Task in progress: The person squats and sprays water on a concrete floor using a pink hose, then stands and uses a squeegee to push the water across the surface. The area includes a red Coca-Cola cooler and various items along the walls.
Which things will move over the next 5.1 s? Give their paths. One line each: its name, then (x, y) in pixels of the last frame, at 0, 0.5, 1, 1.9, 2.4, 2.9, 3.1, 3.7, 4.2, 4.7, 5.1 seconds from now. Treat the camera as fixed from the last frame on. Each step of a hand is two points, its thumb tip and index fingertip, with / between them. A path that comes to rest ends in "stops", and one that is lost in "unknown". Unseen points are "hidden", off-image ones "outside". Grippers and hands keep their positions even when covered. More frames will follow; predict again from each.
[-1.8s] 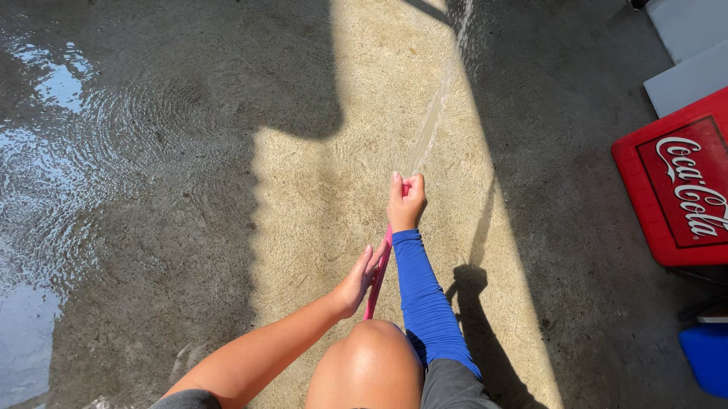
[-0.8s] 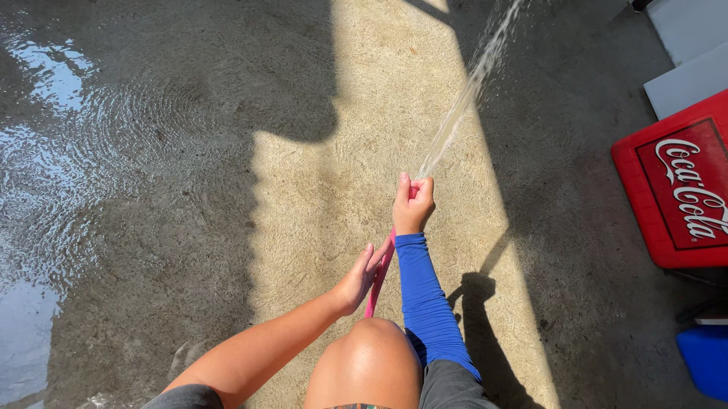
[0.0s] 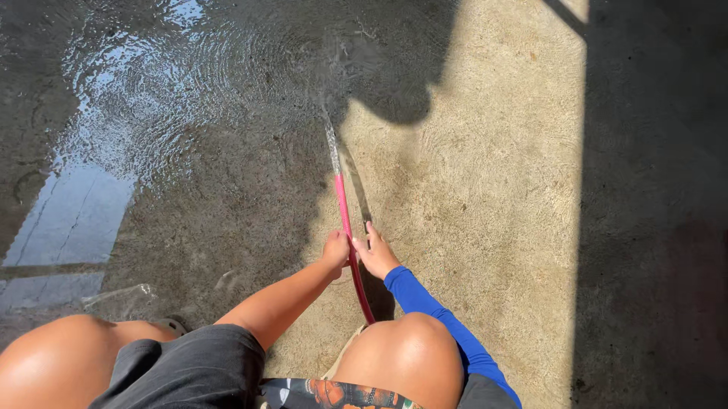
pink garden hose: (350, 244) (416, 247) (344, 255) (356, 245) (349, 245) (345, 249) (344, 249) (342, 249) (345, 250) (357, 242) (361, 241)
left hand: (344, 228)/(352, 234) (369, 240)/(374, 243) (346, 258)/(354, 264) (369, 256)/(367, 256) (361, 258)/(360, 257) (360, 259)/(359, 261) (358, 259)/(358, 260) (355, 258)/(356, 260) (356, 258)/(357, 258) (366, 253)/(363, 256) (372, 255)/(368, 259)
right hand: (351, 238)/(368, 217) (403, 289)/(405, 294) (359, 311)/(364, 315) (321, 192)/(315, 175) (314, 185)/(311, 182) (302, 192)/(300, 189) (306, 190)/(305, 188) (312, 180)/(313, 177) (316, 179)/(317, 176) (341, 168)/(344, 166) (338, 169)/(341, 169)

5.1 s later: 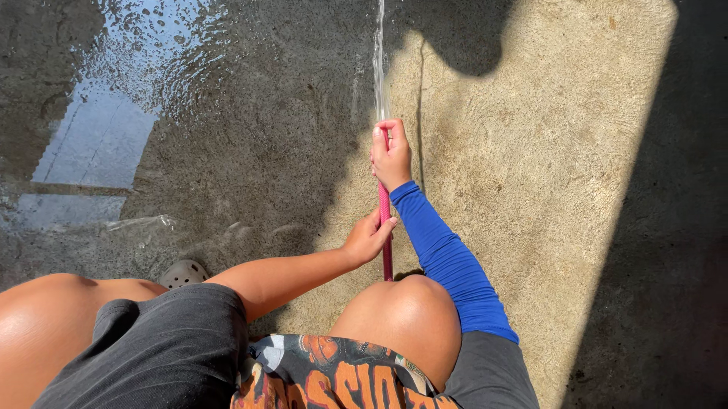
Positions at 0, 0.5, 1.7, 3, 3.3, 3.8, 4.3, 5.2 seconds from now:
pink garden hose: (384, 204) (436, 279) (444, 293) stops
left hand: (394, 220)/(389, 223) (400, 260)/(395, 261) (116, 128)/(124, 130) outside outside unknown
right hand: (373, 125)/(376, 125) (457, 208)/(458, 211) (470, 372)/(480, 345) outside outside outside outside outside

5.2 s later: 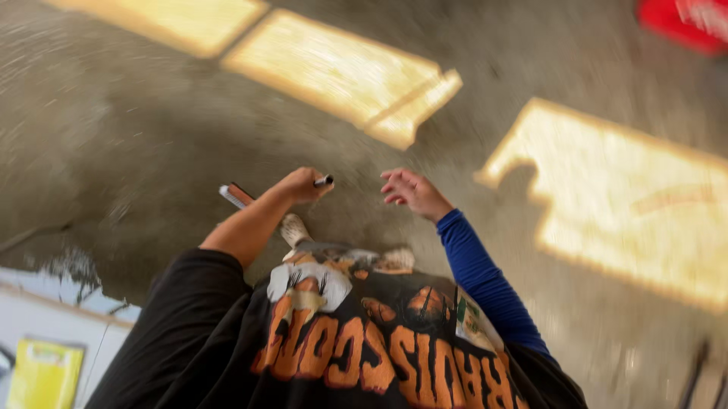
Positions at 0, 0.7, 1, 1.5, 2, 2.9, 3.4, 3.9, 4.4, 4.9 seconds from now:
long-handled pink squeegee brush: (279, 191) (530, 240) (611, 273) (615, 328) (606, 296) (618, 289) (624, 255) (629, 265) (622, 227) (622, 235)
left hand: (338, 185)/(323, 193) (562, 318)/(564, 304) (636, 331)/(656, 330) (666, 349)/(644, 340) (675, 309)/(664, 321) (673, 289)/(668, 304) (695, 252)/(679, 263) (694, 263)/(683, 278) (682, 211)/(666, 223) (685, 223)/(686, 239)
right hand: (397, 180)/(387, 180) (582, 312)/(570, 314) (624, 327)/(618, 324) (654, 387)/(650, 386) (661, 374)/(656, 377) (702, 365)/(693, 365) (687, 332)/(684, 333) (697, 344)/(696, 350) (695, 280)/(691, 289) (706, 292)/(711, 301)

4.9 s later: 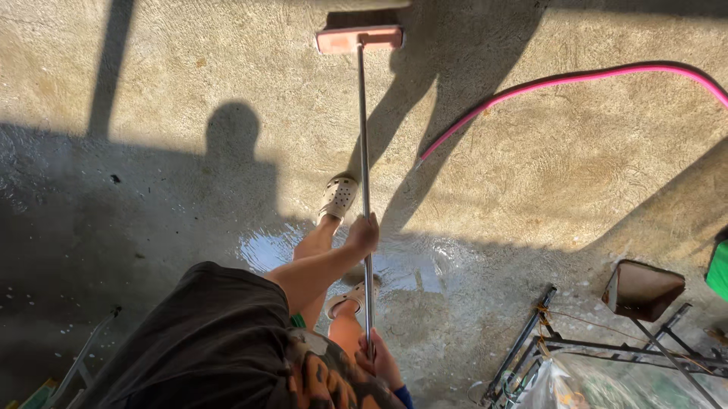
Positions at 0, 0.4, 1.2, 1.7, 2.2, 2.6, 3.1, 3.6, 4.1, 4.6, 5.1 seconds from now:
long-handled pink squeegee brush: (366, 199) (404, 154) (520, 129) (458, 279) (484, 220) (461, 273) (457, 287) (436, 300) (379, 245) (345, 234) (244, 141)
left hand: (381, 204)/(380, 231) (420, 152)/(413, 177) (534, 131)/(512, 144) (478, 303)/(462, 309) (491, 241)/(478, 225) (474, 288)/(462, 289) (458, 325)/(457, 312) (454, 309)/(449, 326) (388, 243)/(385, 251) (349, 230)/(345, 233) (253, 135)/(261, 145)
right hand: (373, 322)/(364, 339) (392, 270)/(378, 286) (492, 244)/(479, 259) (436, 403)/outside (443, 307)/(431, 322) (440, 362)/(429, 376) (438, 374)/(426, 386) (447, 398)/outside (429, 328)/(429, 345) (420, 325)/(426, 350) (351, 209)/(342, 224)

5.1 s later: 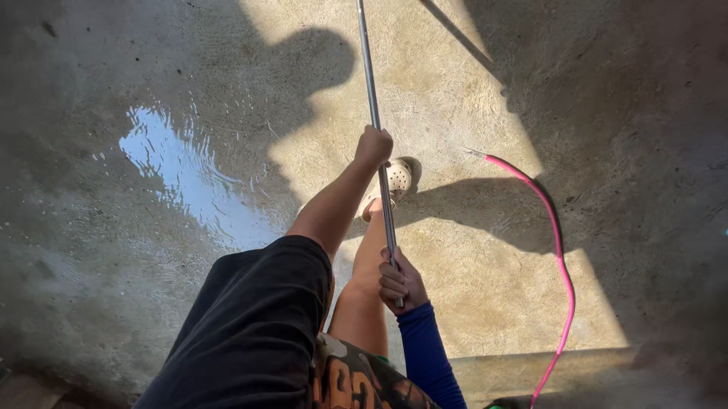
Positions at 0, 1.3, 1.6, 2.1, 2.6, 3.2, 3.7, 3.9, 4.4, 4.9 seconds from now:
long-handled pink squeegee brush: (375, 119) (414, 109) outside outside outside outside (451, 22) outside (383, 35) (327, 120)
left hand: (388, 125)/(377, 132) (429, 114)/(408, 127) outside outside outside outside (465, 28)/(436, 29) outside (422, 96)/(418, 64) (372, 146)/(358, 127)
right hand: (399, 250)/(388, 258) (452, 253)/(440, 268) (420, 81)/(406, 92) (426, 62)/(407, 77) (463, 24)/(454, 46) outside (459, 174)/(438, 201) (437, 9)/(415, 36) (410, 169)/(402, 195) (430, 208)/(437, 229)

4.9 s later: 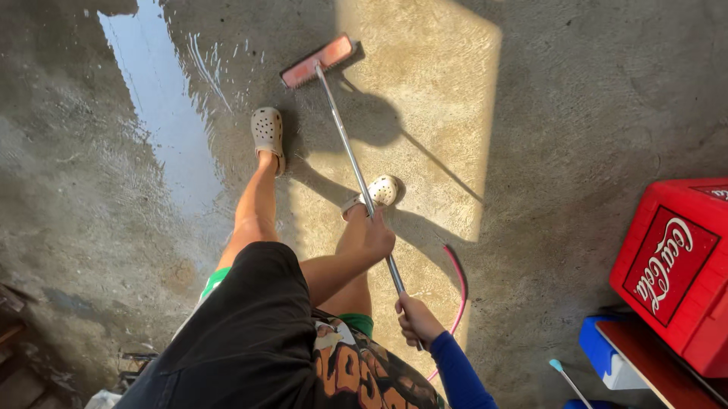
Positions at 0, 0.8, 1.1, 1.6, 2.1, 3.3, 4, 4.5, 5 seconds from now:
long-handled pink squeegee brush: (366, 195) (217, 116) (146, 13) (127, 55) (154, 104) (132, 38) (85, 77) (106, 86) outside
left hand: (387, 231)/(383, 209) (254, 154)/(221, 126) (192, 62)/(176, 46) (166, 89)/(164, 86) (176, 131)/(171, 125) (151, 67)/(148, 61) (100, 74)/(119, 109) (100, 89)/(117, 123) outside
right hand: (405, 297)/(402, 313) (253, 214)/(236, 232) (186, 129)/(164, 133) (140, 154)/(120, 162) (146, 207)/(127, 216) (133, 148)/(123, 163) (106, 187)/(82, 190) (124, 219)/(98, 229) outside

